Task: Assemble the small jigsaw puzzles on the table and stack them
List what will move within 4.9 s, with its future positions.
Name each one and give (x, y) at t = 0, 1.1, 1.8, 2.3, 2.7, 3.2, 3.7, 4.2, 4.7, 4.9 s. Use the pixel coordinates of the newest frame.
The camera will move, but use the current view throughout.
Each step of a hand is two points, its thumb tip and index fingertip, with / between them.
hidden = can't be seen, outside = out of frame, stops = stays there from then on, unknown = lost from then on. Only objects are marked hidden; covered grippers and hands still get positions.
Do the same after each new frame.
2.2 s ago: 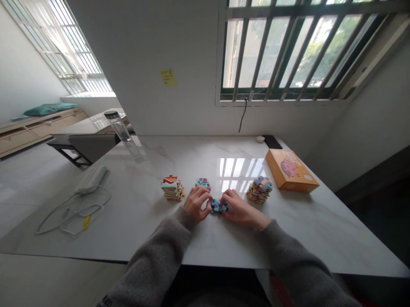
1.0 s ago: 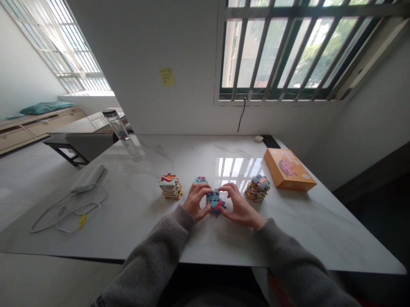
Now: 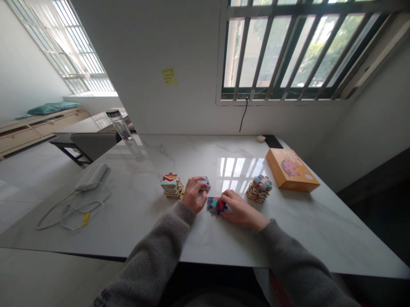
teal and red puzzle piece: (217, 204) (219, 195) (202, 180) (201, 180) (201, 180) (201, 180) (201, 180) (201, 180) (201, 180) hidden
red and navy puzzle piece: hidden (216, 204) (216, 204) (217, 203) (216, 204) (216, 196) (220, 200) (221, 194) (216, 195) (202, 180)
left hand: (204, 192)/(207, 189) (215, 202)/(219, 194) (197, 186)/(200, 182) (209, 200)/(211, 199) (206, 212)/(212, 206) (217, 203)/(215, 195) (217, 207)/(221, 200) (218, 204)/(218, 198) (212, 201)/(215, 197) (200, 185)/(204, 181)
right hand: (223, 213)/(219, 206) (224, 194)/(222, 183) (228, 192)/(227, 179) (219, 210)/(213, 200) (223, 210)/(216, 205) (219, 199)/(218, 192) (223, 193)/(224, 188) (224, 191)/(226, 186) (223, 193)/(223, 184) (230, 189)/(228, 179)

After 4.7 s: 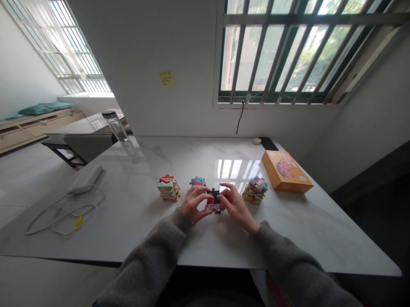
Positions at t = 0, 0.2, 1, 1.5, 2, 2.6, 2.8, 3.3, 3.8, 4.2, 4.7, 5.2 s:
red and navy puzzle piece: (213, 197) (199, 182) (198, 183) (197, 182) (197, 182) (197, 182) (197, 182) (197, 182) (197, 182) hidden hidden hidden
blue and orange puzzle piece: hidden (214, 203) (215, 204) (217, 200) (259, 182) stops
dark blue puzzle piece: hidden hidden hidden (216, 208) (216, 204) (216, 200) (217, 198) (218, 198) (216, 202) (205, 190) (199, 181) (197, 181)
left hand: (209, 203)/(212, 198) (197, 187)/(201, 183) (195, 187)/(199, 181) (208, 206)/(214, 196) (213, 211)/(215, 201) (211, 206)/(214, 201) (214, 207)/(215, 200) (215, 207)/(216, 199) (212, 209)/(219, 203) (203, 198)/(208, 191) (195, 186)/(200, 181) (209, 202)/(213, 200)
right hand: (219, 195)/(220, 185) (226, 191)/(224, 181) (218, 211)/(213, 203) (222, 206)/(218, 198) (261, 186)/(262, 183) (225, 206)/(224, 192) (220, 199)/(221, 187) (219, 201)/(220, 185) (221, 199)/(220, 185) (220, 200)/(220, 185) (225, 199)/(223, 185) (220, 211)/(216, 193)

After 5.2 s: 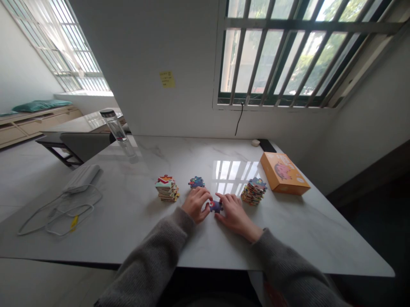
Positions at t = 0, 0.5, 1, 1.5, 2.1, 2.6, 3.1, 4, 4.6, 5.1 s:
purple and red puzzle piece: (216, 206) (216, 207) (218, 200) (217, 201) (205, 189) (198, 182) (198, 181) (203, 193) (202, 202) (202, 198)
short stack of blue puzzle pieces: (197, 185) (197, 185) (197, 185) (197, 185) (197, 185) (197, 185) (199, 186) (204, 198) (202, 205) (201, 201)
left hand: (207, 203)/(212, 201) (214, 209)/(216, 204) (214, 204)/(215, 195) (213, 206)/(215, 194) (202, 196)/(207, 191) (196, 186)/(199, 181) (196, 180)/(196, 173) (200, 197)/(201, 188) (201, 209)/(203, 197) (201, 211)/(200, 188)
right hand: (218, 212)/(215, 194) (220, 210)/(215, 193) (222, 198)/(223, 201) (221, 199)/(221, 197) (222, 200)/(221, 190) (222, 203)/(218, 192) (217, 194)/(214, 186) (202, 200)/(204, 200) (203, 212)/(196, 198) (209, 212)/(197, 188)

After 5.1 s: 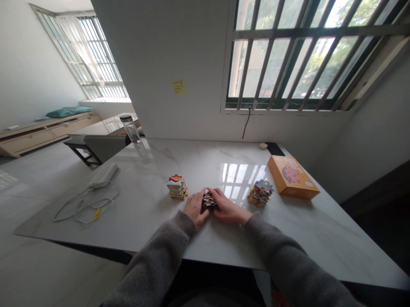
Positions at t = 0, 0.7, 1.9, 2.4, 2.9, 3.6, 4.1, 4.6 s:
puzzle stack with red and mint top: (177, 187) (177, 187) (177, 187) (178, 187) (178, 186) (178, 186) (169, 176) (165, 173)
left hand: (208, 210)/(207, 188) (209, 198)/(209, 192) (170, 174)/(178, 175) (174, 176)/(178, 178) (159, 190)/(163, 186) (198, 207)/(199, 194) (186, 194)/(187, 184) (175, 188)/(177, 185)
right hand: (216, 211)/(205, 188) (214, 197)/(209, 189) (186, 184)/(189, 177) unknown

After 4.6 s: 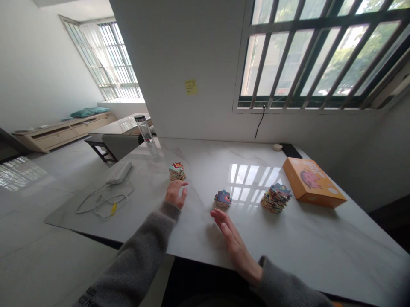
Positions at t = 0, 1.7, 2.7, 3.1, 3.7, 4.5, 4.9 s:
bunch of puzzle pieces with blue-orange top: (278, 194) (278, 194) (278, 194) (278, 194) (278, 194) (273, 193) (278, 186)
left hand: (186, 188)/(188, 184) (162, 164)/(175, 164) (198, 190)/(201, 189) (216, 186)/(217, 182) (213, 185)/(214, 180) stops
right hand: (222, 223)/(214, 211) (183, 164)/(179, 164) (202, 228)/(195, 219) (263, 209)/(258, 199) (275, 204)/(295, 181) (269, 203)/(263, 190) (271, 193)/(268, 186)

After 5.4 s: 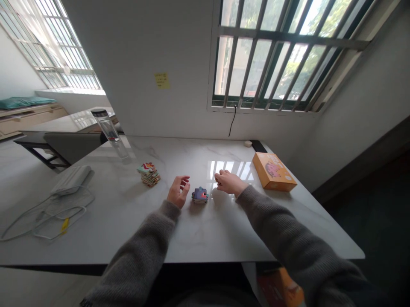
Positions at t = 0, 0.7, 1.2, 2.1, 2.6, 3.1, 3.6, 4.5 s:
bunch of puzzle pieces with blue-orange top: (220, 183) (217, 187) (218, 199) (234, 193) (246, 189) (245, 188) (249, 188) (249, 188)
left hand: (189, 184)/(189, 178) (195, 190)/(195, 181) (197, 192)/(197, 181) (191, 186)/(192, 178) (194, 188)/(195, 181) (197, 183)/(199, 181) (197, 180)/(199, 182) (197, 205)/(197, 183)
right hand: (217, 188)/(216, 182) (217, 188)/(215, 183) (219, 205)/(216, 200) (228, 265)/(217, 259) (248, 192)/(239, 187) (245, 197)/(237, 187) (233, 192)/(227, 176) (225, 200)/(224, 187)

